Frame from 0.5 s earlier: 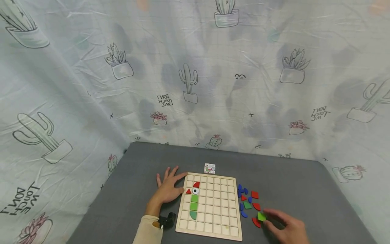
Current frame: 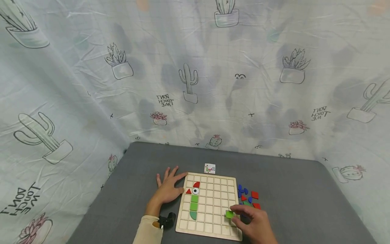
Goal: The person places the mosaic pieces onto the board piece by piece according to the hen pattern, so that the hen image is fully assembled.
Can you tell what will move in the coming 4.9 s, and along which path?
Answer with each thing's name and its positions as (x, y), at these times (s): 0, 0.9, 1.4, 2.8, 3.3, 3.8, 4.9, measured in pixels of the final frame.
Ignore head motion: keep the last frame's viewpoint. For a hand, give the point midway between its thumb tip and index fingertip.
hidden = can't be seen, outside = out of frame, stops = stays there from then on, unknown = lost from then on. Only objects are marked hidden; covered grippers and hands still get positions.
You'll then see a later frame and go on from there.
light green square tile: (230, 214) (200, 217) stops
dark green quarter-circle tile: (247, 203) (247, 203) hidden hidden (262, 215) hidden (249, 217)
right hand: (229, 216) (198, 220) (198, 219) (260, 218) (264, 224) (259, 218) (244, 218)

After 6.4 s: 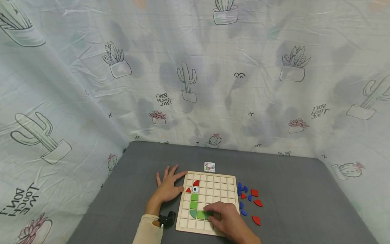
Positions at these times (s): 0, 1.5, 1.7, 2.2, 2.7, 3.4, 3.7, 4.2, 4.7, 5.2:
red quarter-circle tile: (258, 203) (263, 209) (262, 209) (262, 209) (234, 208) (204, 206) stops
right hand: (204, 217) (262, 211) (263, 211) (261, 211) (232, 210) (201, 208) (198, 208) (198, 208) (215, 209) (253, 202)

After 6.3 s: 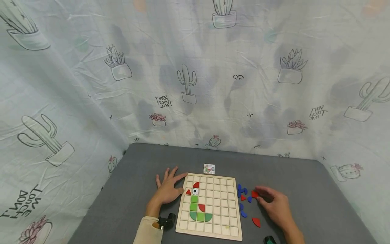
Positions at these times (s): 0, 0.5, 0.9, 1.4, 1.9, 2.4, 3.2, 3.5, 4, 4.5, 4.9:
red square tile: (255, 195) (253, 201) (241, 205) (223, 208) (211, 209) stops
red quarter-circle tile: (257, 222) (257, 222) (257, 222) (257, 222) (257, 222) (257, 222) hidden hidden (256, 222) (254, 222) (241, 215)
right hand: (255, 195) (254, 201) (241, 206) (222, 208) (211, 209) (208, 210) (232, 212) (249, 217) (256, 225) (253, 224) (239, 216)

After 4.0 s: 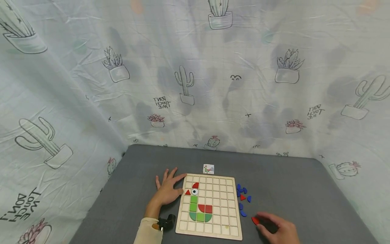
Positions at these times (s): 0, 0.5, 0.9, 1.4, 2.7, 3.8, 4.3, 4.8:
red quarter-circle tile: (255, 221) (253, 222) (240, 215) (224, 211) (216, 209) stops
right hand: (255, 224) (252, 224) (238, 216) (220, 213) (212, 213) (232, 202) (254, 201) (250, 200)

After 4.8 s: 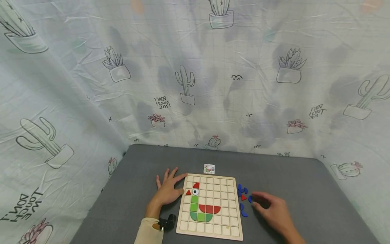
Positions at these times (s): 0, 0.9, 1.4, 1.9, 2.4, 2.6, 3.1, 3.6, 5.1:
blue semicircle tile: (250, 199) (248, 197) (241, 198) (224, 200) (218, 202) stops
right hand: (251, 200) (247, 198) (240, 198) (222, 202) (214, 205) (213, 205) (214, 205) (228, 192) (254, 204)

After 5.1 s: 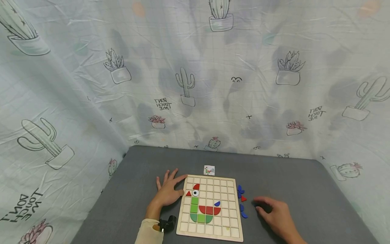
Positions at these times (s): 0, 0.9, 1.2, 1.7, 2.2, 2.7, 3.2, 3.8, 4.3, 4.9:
blue semicircle tile: hidden hidden (237, 196) (226, 196) stops
right hand: (254, 206) (246, 201) (236, 198) (224, 198) (220, 200) (224, 198) (243, 200) (243, 214) (241, 216) (240, 210)

